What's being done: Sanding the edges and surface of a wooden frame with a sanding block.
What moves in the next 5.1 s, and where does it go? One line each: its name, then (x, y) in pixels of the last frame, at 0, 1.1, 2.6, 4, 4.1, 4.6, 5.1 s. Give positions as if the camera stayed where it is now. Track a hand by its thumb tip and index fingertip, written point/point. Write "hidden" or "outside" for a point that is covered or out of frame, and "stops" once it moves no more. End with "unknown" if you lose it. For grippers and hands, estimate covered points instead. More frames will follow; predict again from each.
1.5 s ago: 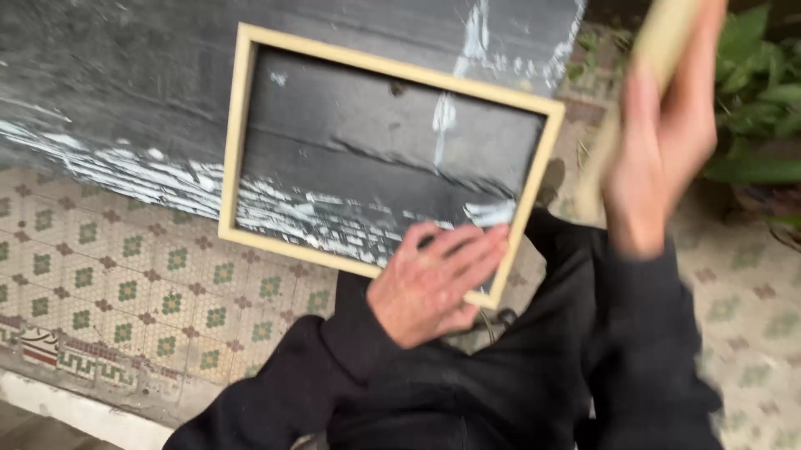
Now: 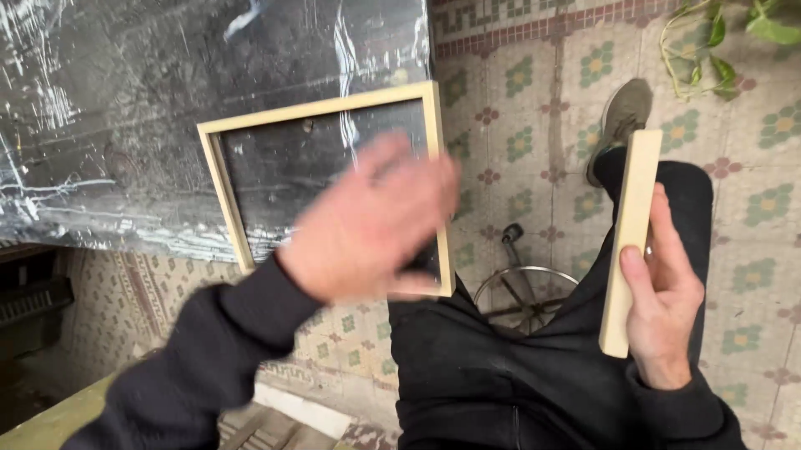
rectangular wooden frame: (332, 190) (367, 254) (380, 165) (397, 168) (386, 161) stops
long wooden sanding block: (630, 243) (637, 249) (533, 254) (517, 172) (506, 262) (504, 246) (490, 164)
left hand: (442, 276)/(448, 187) (318, 166)/(314, 150) (479, 312)/(475, 265) (480, 316)/(484, 253) (474, 318)/(475, 255) (474, 308)/(476, 247) (463, 295)/(467, 238)
right hand: (626, 246)/(658, 192) (636, 255)/(671, 192) (530, 265)/(561, 200) (515, 214)/(553, 150) (501, 283)/(534, 226) (497, 254)/(525, 198) (486, 154)/(499, 103)

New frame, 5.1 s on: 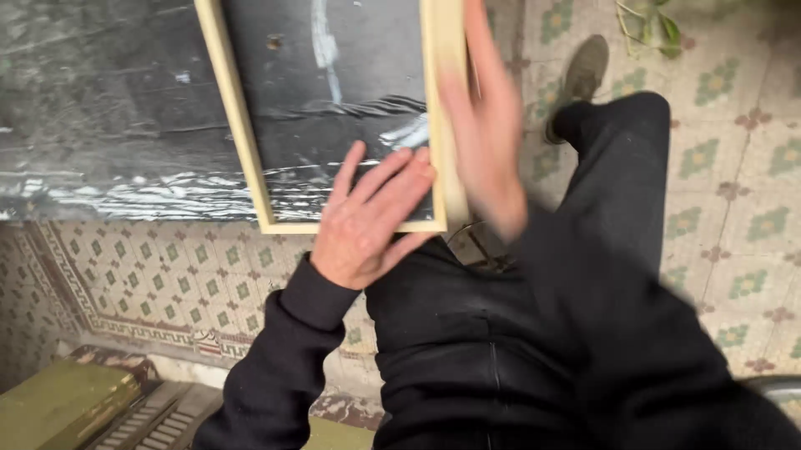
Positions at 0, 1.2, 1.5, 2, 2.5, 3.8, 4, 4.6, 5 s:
rectangular wooden frame: (329, 81) (321, 77) (324, 60) (324, 64) (329, 59) (319, 53) (322, 59) (341, 67) (347, 60)
long wooden sanding block: (451, 87) (440, 111) (451, 215) (444, 126) (447, 48) outside (448, 181) outside outside
left hand: (429, 232)/(429, 166) (424, 224)/(419, 160) (427, 222)/(423, 154) (425, 217)/(421, 151) (427, 213)/(425, 149) (430, 224)/(418, 117) (431, 228)/(419, 117) (419, 231)/(426, 116) (418, 226)/(417, 114)
right hand: (445, 74)/(457, 16) (436, 103)/(462, 36) (451, 231)/(472, 162) (441, 114)/(464, 47) (440, 36)/outside outside (448, 161)/(467, 85) outside outside

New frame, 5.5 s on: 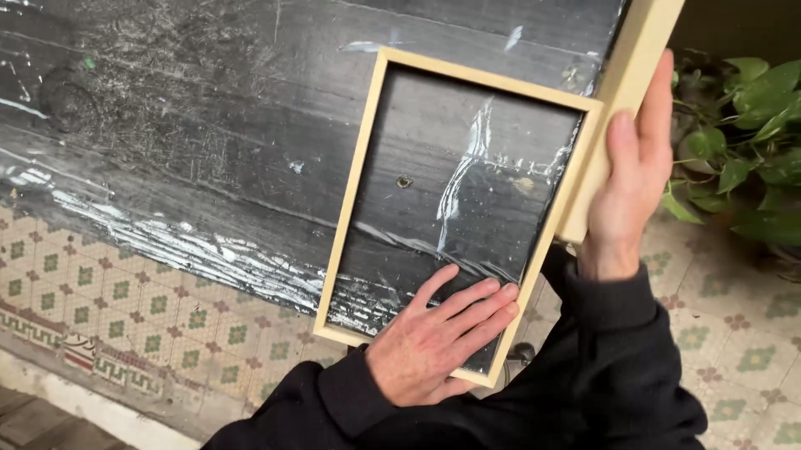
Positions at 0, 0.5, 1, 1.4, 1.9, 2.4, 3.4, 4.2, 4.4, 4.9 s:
long wooden sanding block: (619, 106) (598, 164) (584, 197) (610, 135) (602, 148) (617, 149) (595, 183) (571, 228) (536, 307) (564, 249)
right hand: (615, 131)/(658, 74) (589, 176)/(631, 124) (577, 205)/(621, 156) (619, 139)/(662, 80) (599, 147)/(648, 84) (617, 149)/(666, 93) (584, 197)/(634, 133) (552, 257)/(596, 217) (523, 318)/(562, 274) (552, 270)/(600, 227)

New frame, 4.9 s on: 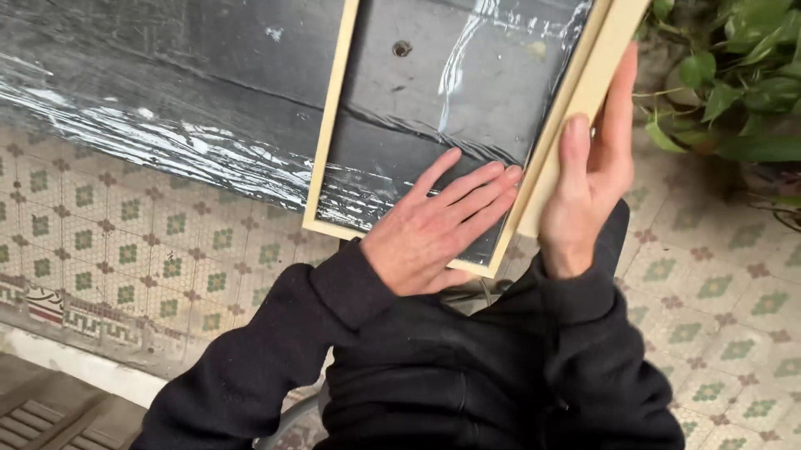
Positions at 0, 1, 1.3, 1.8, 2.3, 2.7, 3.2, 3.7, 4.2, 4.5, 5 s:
rectangular wooden frame: (447, 98) (438, 87) (442, 83) (460, 73) (465, 67) (465, 99) (455, 107) (461, 93) (505, 91) (489, 87) (610, 80)
long wooden sanding block: (582, 106) (518, 228) (568, 112) outside (543, 254) (634, 49) (597, 96) (542, 206) (620, 138) (563, 218) (577, 223)
left hand: (475, 283)/(513, 183) (466, 284)/(508, 185) (470, 283)/(504, 180) (468, 279)/(510, 180) (473, 286)/(513, 181) (470, 298)/(511, 211) (462, 264)/(504, 207) (465, 292)/(512, 195) (477, 286)/(511, 185) (474, 282)/(491, 255) (585, 12)/outside
right hand: (569, 129)/(623, 78) (501, 248)/(533, 202) (539, 154)/(588, 75) outside (546, 264)/(573, 225) (608, 86)/(661, 32) (573, 114)/(631, 39) (520, 236)/(557, 194) (620, 143)/(652, 100) (564, 218)/(580, 184) (578, 227)/(594, 193)

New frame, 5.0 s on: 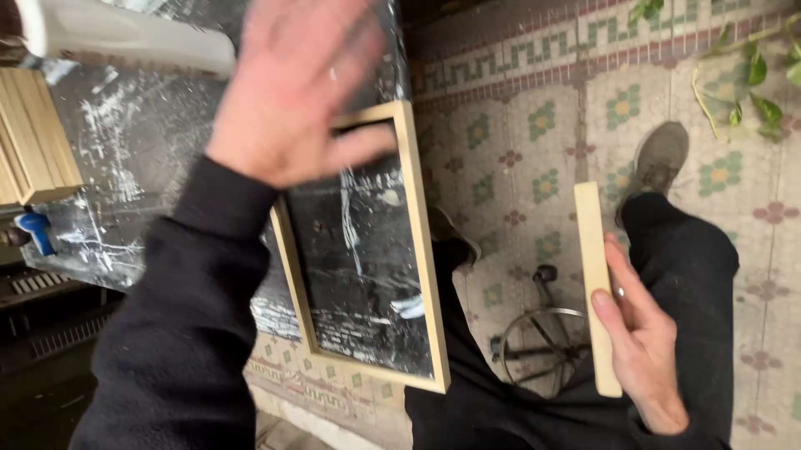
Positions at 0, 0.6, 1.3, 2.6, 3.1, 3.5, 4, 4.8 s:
rectangular wooden frame: (350, 250) (350, 250) (364, 264) (340, 259) (331, 256) (330, 254) (333, 248) (322, 252)
long wooden sanding block: (597, 288) (612, 274) (639, 326) (500, 305) (486, 323) (464, 347) (453, 196) (454, 156)
left hand: (394, 158)/(380, 76) (423, 358)/(441, 343) (304, 135)/(296, 123) (448, 363)/(444, 353) (450, 359)/(438, 309) (440, 358)/(427, 311) (436, 347)/(435, 302) (438, 338)/(436, 291)
right hand: (597, 294)/(611, 246) (609, 289)/(629, 237) (644, 344)/(675, 277) (507, 335)/(527, 254) (477, 348)/(510, 292) (456, 345)/(486, 291) (437, 208)/(468, 146) (445, 164)/(463, 96)

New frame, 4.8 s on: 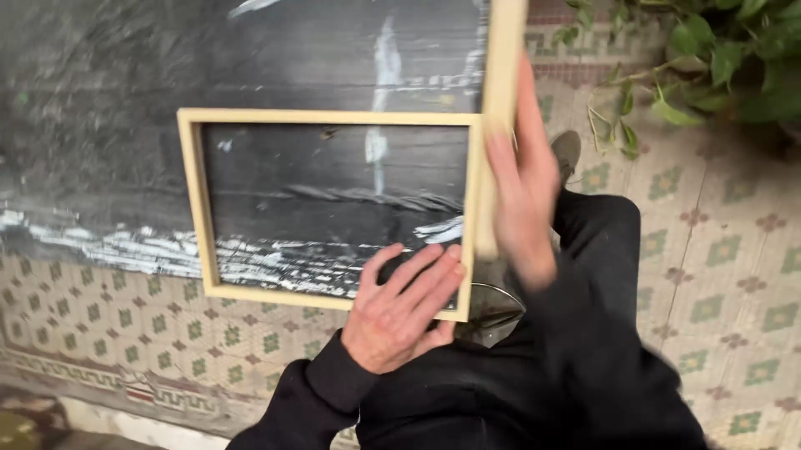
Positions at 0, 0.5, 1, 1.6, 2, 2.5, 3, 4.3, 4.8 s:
rectangular wooden frame: (332, 212) (345, 215) (340, 219) (338, 220) (336, 224) (338, 228) (337, 232) (337, 224) (336, 225)
long wooden sanding block: (501, 125) (490, 119) (477, 252) (472, 195) (467, 219) (476, 132) (475, 137) (479, 121) (474, 192)
left hand: (446, 312)/(458, 264) (451, 323)/(455, 270) (449, 326)/(445, 277) (444, 327)/(441, 275) (446, 333)/(440, 276) (442, 329)/(442, 278) (437, 331)/(440, 280) (438, 327)/(442, 275) (444, 338)/(446, 277)
right hand: (492, 133)/(522, 64) (485, 152)/(519, 81) (469, 300)/(498, 220) (467, 219)/(493, 145) (465, 244)/(486, 171) (473, 154)/(505, 79) (466, 181)/(495, 108) (473, 137)/(504, 72) (470, 209)/(496, 139)

